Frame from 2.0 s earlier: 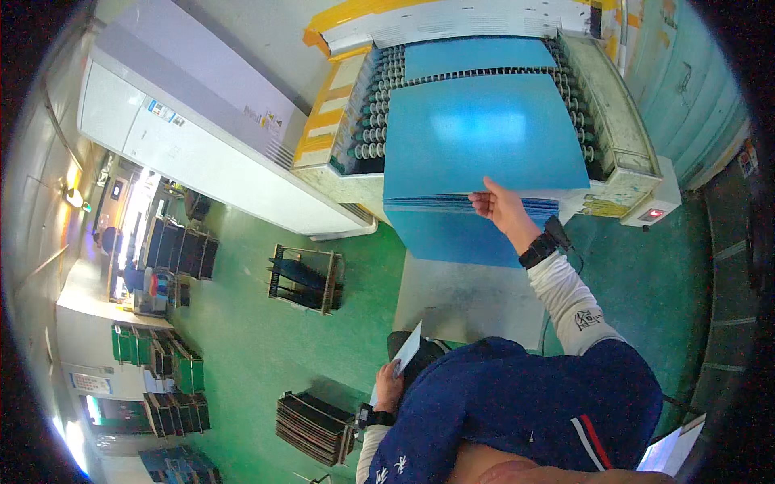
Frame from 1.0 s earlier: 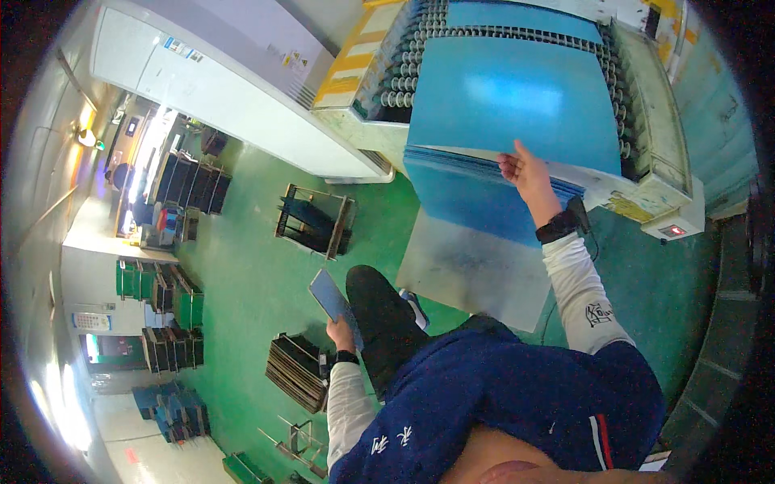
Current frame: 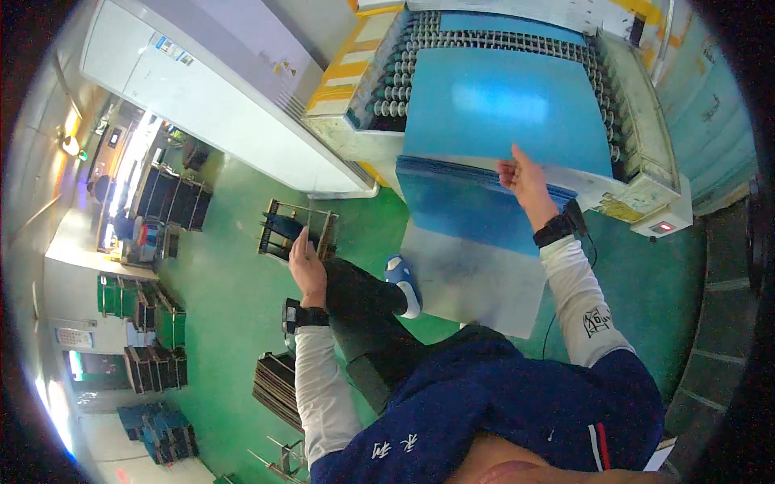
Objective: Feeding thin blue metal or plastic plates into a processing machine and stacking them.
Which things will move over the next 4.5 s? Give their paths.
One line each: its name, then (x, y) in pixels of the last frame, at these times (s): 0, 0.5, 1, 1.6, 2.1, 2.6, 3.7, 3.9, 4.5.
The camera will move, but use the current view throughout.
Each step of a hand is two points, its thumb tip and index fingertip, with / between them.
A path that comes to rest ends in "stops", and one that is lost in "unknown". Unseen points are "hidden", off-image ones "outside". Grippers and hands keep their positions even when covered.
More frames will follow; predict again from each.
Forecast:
small blue plate: (308, 224) (365, 204) (360, 197) (367, 203) (366, 208) (374, 207) stops
large blue sheet: (507, 106) (500, 92) (498, 61) stops
large blue sheet: hidden hidden hidden (478, 211) (478, 211) (479, 211) (479, 222) (477, 228) (480, 221)
left hand: (309, 243)/(306, 229) (349, 223)/(351, 217) (347, 218)/(349, 212) (350, 222)/(353, 218) (350, 225)/(354, 221) (356, 225)/(356, 226) (359, 216)/(361, 210) stops
right hand: (513, 147)/(504, 160) (513, 136)/(503, 147) (503, 123)/(492, 131) (488, 202)/(490, 193) (492, 203)/(492, 193) (494, 203)/(495, 197) (484, 220)/(487, 215) (480, 231)/(483, 226) (482, 218)/(488, 214)

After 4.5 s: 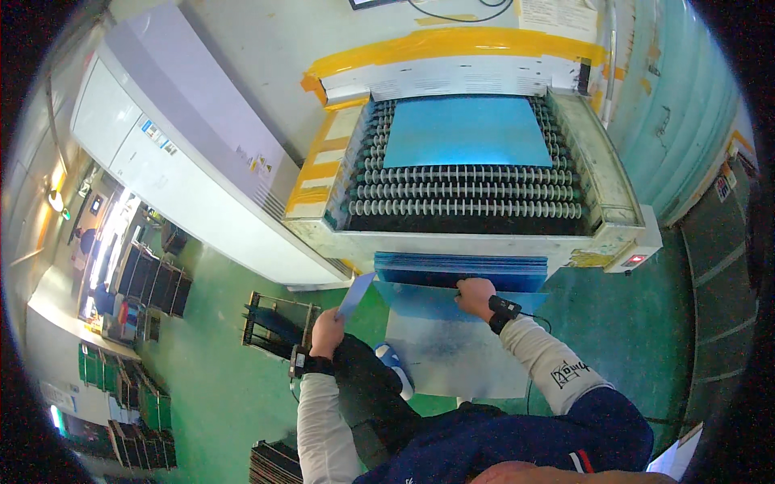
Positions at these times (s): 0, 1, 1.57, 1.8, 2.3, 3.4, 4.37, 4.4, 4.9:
small blue plate: (354, 296) (351, 294) (351, 295) (351, 294) (352, 294) (335, 292) (334, 285) stops
large blue sheet: (458, 301) (458, 301) (458, 300) (458, 300) (458, 300) (455, 309) (489, 217) (486, 219) (474, 197)
left hand: (341, 316)/(342, 310) (341, 315)/(341, 308) (339, 314)/(339, 308) (340, 314)/(340, 310) (341, 313)/(340, 311) (328, 314)/(328, 308) stops
right hand: (459, 298)/(465, 293) (458, 297)/(465, 292) (458, 297)/(465, 292) (457, 298)/(465, 292) (458, 297)/(466, 292) (458, 306)/(463, 302) (553, 273)/(552, 260) (551, 275)/(549, 262) (500, 241)/(503, 233)

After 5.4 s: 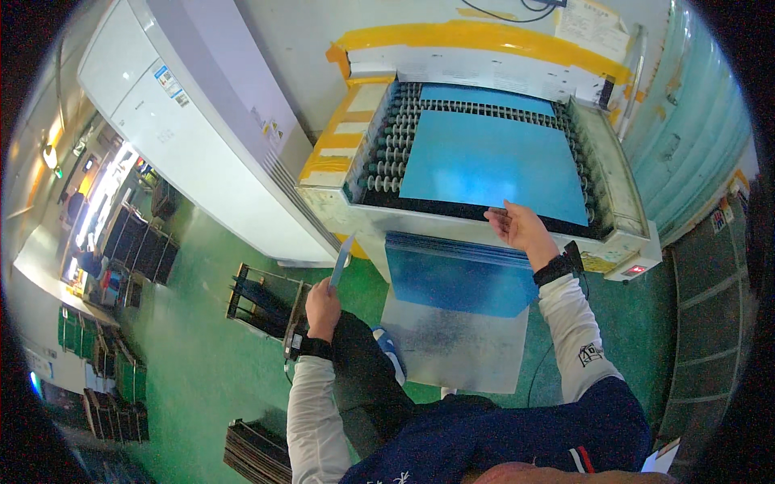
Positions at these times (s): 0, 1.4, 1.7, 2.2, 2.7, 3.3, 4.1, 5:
large blue sheet: (493, 160) (504, 113) stops
right hand: (506, 201)/(494, 208) (494, 200)/(498, 183) (475, 271)/(473, 257) (478, 281)/(477, 270) (493, 273)/(493, 261) (492, 272)/(494, 270) (483, 291)/(487, 287) (482, 284)/(488, 278)

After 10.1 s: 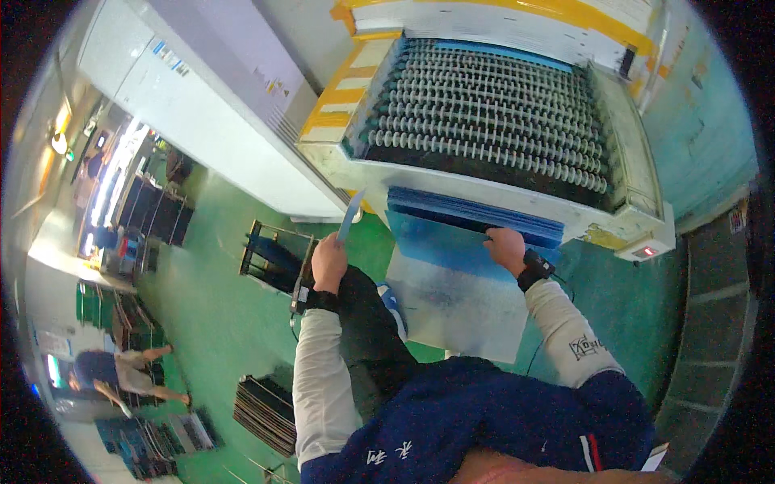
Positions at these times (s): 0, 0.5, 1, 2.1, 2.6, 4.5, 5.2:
large blue sheet: (466, 247) (493, 189) (514, 119) (495, 84) (505, 66) stops
left hand: (339, 242)/(339, 236) (333, 242)/(333, 235) (334, 240)/(334, 234) (329, 242)/(329, 235) (328, 243)/(328, 237) (331, 243)/(332, 235) (326, 242)/(323, 241)
right hand: (486, 245)/(491, 240) (574, 211)/(574, 201) (542, 162)/(541, 157) (491, 125)/(491, 129) (495, 128)/(500, 114) (491, 288)/(489, 277) (556, 248)/(562, 242)

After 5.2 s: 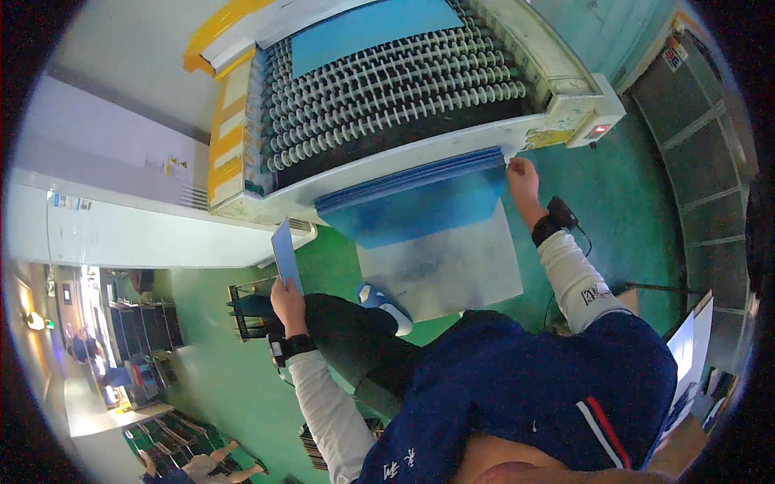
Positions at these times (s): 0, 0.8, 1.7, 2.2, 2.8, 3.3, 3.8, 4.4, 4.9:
large blue sheet: (418, 208) (420, 214) (415, 223) (417, 222) (417, 221) (416, 220) (416, 224) (403, 99) (383, 80)
right hand: (508, 170)/(511, 161) (505, 181)/(511, 173) (440, 221)/(439, 218) (439, 220)/(438, 217) (440, 220)/(438, 217) (443, 219)/(440, 215) (440, 222)/(440, 218) (517, 115)/(515, 101) (424, 104)/(425, 100)

